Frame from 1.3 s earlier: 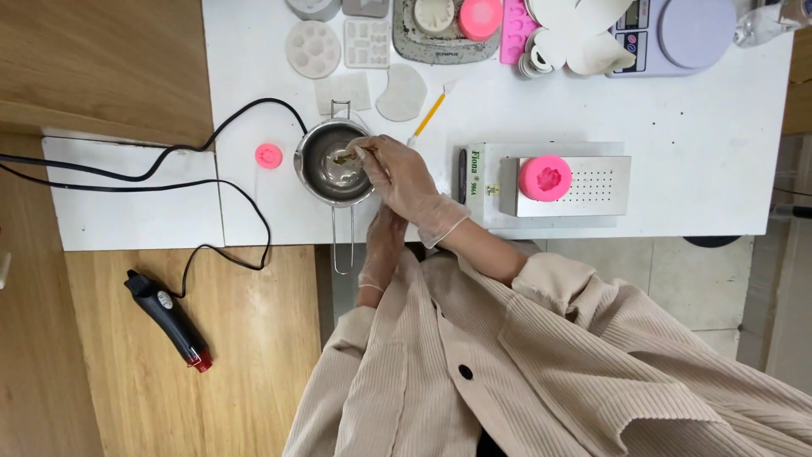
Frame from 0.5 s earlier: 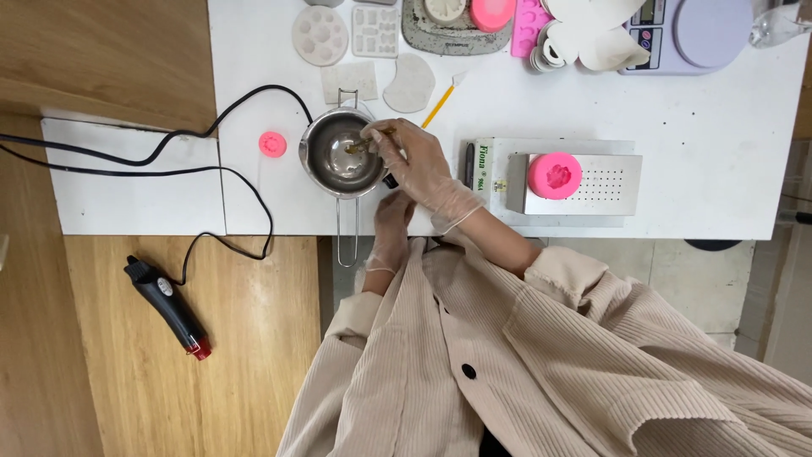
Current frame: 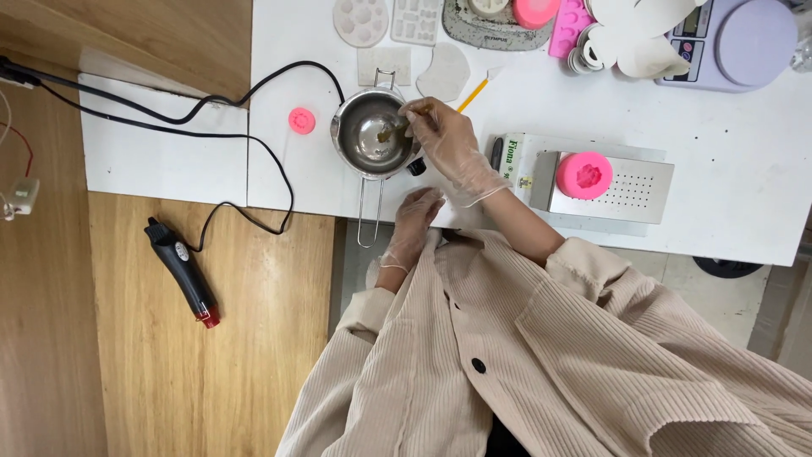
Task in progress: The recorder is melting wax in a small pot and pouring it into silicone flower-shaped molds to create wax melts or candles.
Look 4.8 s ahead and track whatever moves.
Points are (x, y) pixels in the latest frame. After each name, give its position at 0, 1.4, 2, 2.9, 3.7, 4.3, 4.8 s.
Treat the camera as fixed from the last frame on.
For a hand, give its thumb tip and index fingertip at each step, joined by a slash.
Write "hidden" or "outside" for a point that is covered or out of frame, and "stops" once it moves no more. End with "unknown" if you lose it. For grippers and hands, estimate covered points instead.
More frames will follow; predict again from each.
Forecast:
gold stirring spoon: (401, 126) (393, 133) (393, 133) (388, 114) (397, 116) (382, 125) (394, 111)
left hand: (433, 192)/(433, 187) (456, 203)/(461, 207) (458, 204)/(462, 207) (366, 207)/(377, 200) (385, 196)/(396, 208) (380, 197)/(387, 218) (382, 196)/(389, 219)
right hand: (412, 119)/(407, 110) (598, 174)/(597, 152) (602, 170)/(603, 145) (399, 106)/(401, 100) (382, 104)/(387, 115) (374, 111)/(377, 119) (391, 114)/(384, 114)

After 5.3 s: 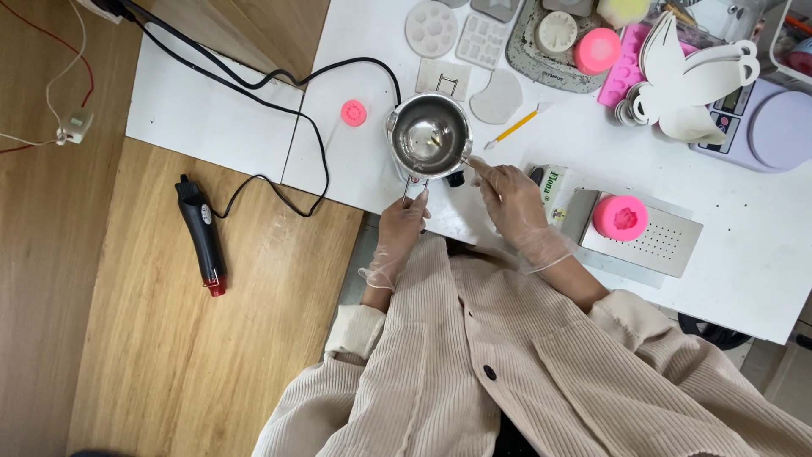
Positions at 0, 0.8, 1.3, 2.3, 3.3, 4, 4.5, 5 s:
small steel melting pot with wire handle: (429, 135) (425, 135) (428, 134) (434, 138) (444, 146) (431, 140) (424, 135) (425, 134)
gold stirring spoon: (461, 156) (453, 154) (447, 152) (449, 154) (456, 136) (453, 119) stops
right hand: (484, 185)/(473, 159) (483, 189)/(475, 168) (455, 164)/(451, 155) (463, 153)/(458, 154) (466, 133)/(469, 132) (460, 121)/(458, 130) stops

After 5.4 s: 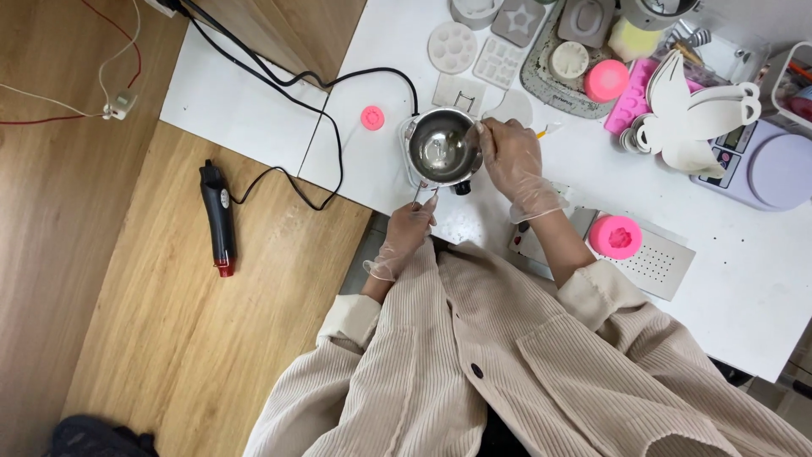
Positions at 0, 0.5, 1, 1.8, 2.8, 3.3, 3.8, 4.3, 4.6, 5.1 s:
gold stirring spoon: (469, 132) (461, 131) (458, 125) (460, 136) (460, 140) (459, 153) (462, 142) (458, 144) (456, 140) (477, 138)
black heat gun with red nozzle: (218, 217) (218, 217) (218, 217) (218, 217) (218, 217) (218, 216) (229, 228) (239, 227) stops
left hand: (436, 200)/(432, 224) (439, 198)/(436, 225) (439, 199)/(436, 226) (440, 199)/(437, 226) (351, 205)/(369, 217) (220, 199)/(177, 219) (243, 220)/(218, 228) (243, 205)/(203, 214) (392, 201)/(395, 199) (432, 209)/(437, 210)
right hand: (478, 131)/(473, 144) (468, 127)/(469, 145) (469, 125)/(472, 137) (469, 122)/(470, 141) (482, 121)/(476, 133) (489, 137)/(483, 141) (495, 135)/(492, 130) (494, 132)/(493, 127) (477, 131)/(477, 126) (485, 136)/(480, 142)

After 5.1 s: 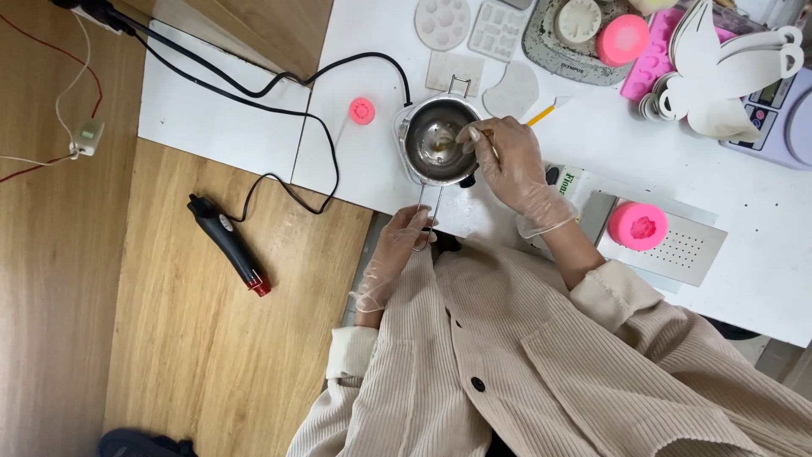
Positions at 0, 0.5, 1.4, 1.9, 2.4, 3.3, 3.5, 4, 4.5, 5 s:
gold stirring spoon: (461, 141) (467, 141) (466, 135) (481, 140) (556, 185) stops
black heat gun with red nozzle: (228, 244) (228, 244) (228, 244) (232, 235) (232, 234) outside outside outside outside outside
left hand: (420, 212)/(427, 208) (423, 212)/(428, 208) (417, 213)/(423, 210) (257, 230)/(211, 249) (250, 231)/(233, 238) outside (696, 199)/(680, 137) (661, 250)/(609, 173) (514, 191)/(460, 137) (491, 200)/(432, 144)
right hand: (469, 134)/(465, 140) (480, 127)/(473, 133) (481, 113)/(475, 125) (486, 122)/(504, 92) (530, 173)/(527, 145) unknown

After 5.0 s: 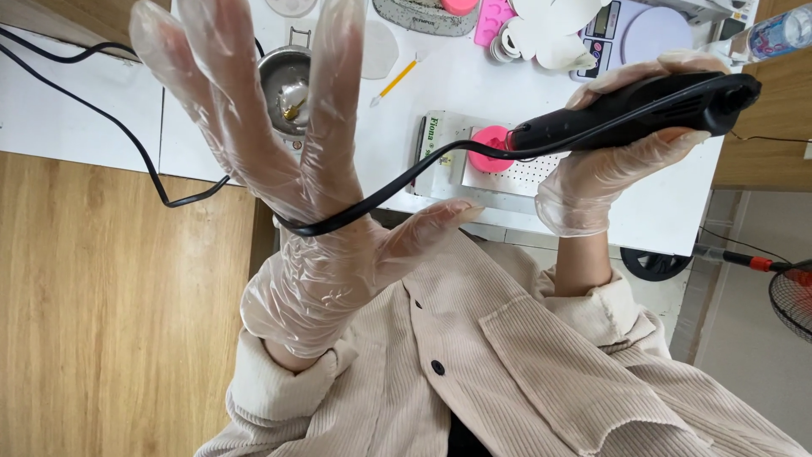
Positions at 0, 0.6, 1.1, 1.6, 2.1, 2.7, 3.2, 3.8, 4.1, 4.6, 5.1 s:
small steel melting pot with wire handle: (289, 91) (289, 91) (289, 91) (289, 91) (289, 91) (289, 91) (289, 91) (289, 91) (289, 91) (289, 91) (270, 97)
black heat gun with red nozzle: (634, 114) (635, 111) (642, 114) (639, 116) (638, 114) (635, 110) (646, 110) outside (114, 237) (120, 253) (105, 243)
left hand: (326, 160)/(230, 102) (322, 173)/(230, 118) (325, 161)/(238, 102) (327, 158)/(242, 98) (331, 165)/(247, 105) (396, 168)/(279, 64) (444, 183)/(308, 42) (122, 272)/outside (144, 254)/(100, 243) (170, 255)/(100, 263) (282, 159)/(311, 175)
right hand: (684, 134)/(671, 81) (693, 128)/(677, 71) (699, 128)/(675, 81) (696, 128)/(679, 78) (678, 131)/(674, 73) (670, 128)/(667, 72) (669, 127)/(693, 52) (18, 426)/outside (314, 123)/(325, 90) (299, 80)/(324, 73) (305, 71)/(307, 76)

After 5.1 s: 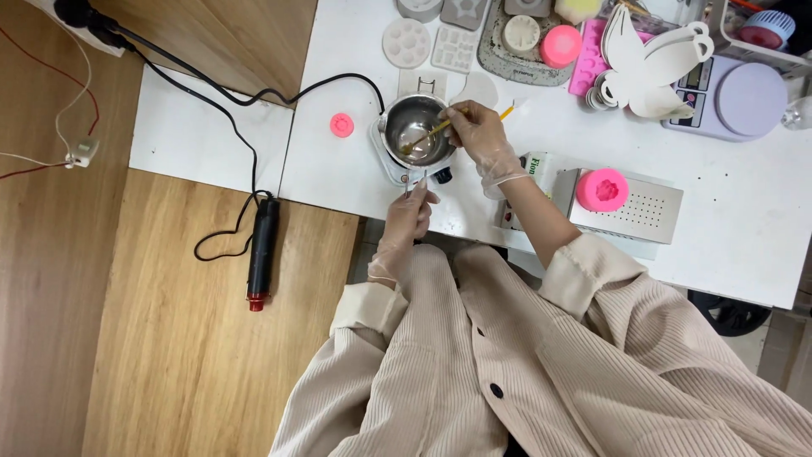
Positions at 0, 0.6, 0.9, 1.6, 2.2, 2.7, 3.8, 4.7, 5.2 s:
small steel melting pot with wire handle: (417, 131) (429, 132) (437, 134) (421, 121) (421, 121) (438, 126) (507, 136) (441, 125) (412, 128)
gold stirring spoon: (433, 131) (456, 128) (457, 126) (458, 149) (465, 157) (455, 148) (563, 145) (478, 127) (441, 120)
left hand: (423, 183)/(442, 199) (432, 197)/(434, 218) (437, 200)/(436, 221) (429, 190)/(435, 213) (427, 191)/(432, 219) (433, 198)/(436, 224) (495, 210)/(489, 230) (436, 199)/(436, 223) (408, 187)/(412, 210)
right hand: (453, 111)/(451, 115) (477, 80)/(471, 104) (461, 65)/(470, 78) (487, 156)/(476, 131) (497, 180)/(486, 164) (482, 161)/(466, 146) (582, 130)/(564, 142) (499, 103)/(487, 118) (452, 97)/(446, 114)

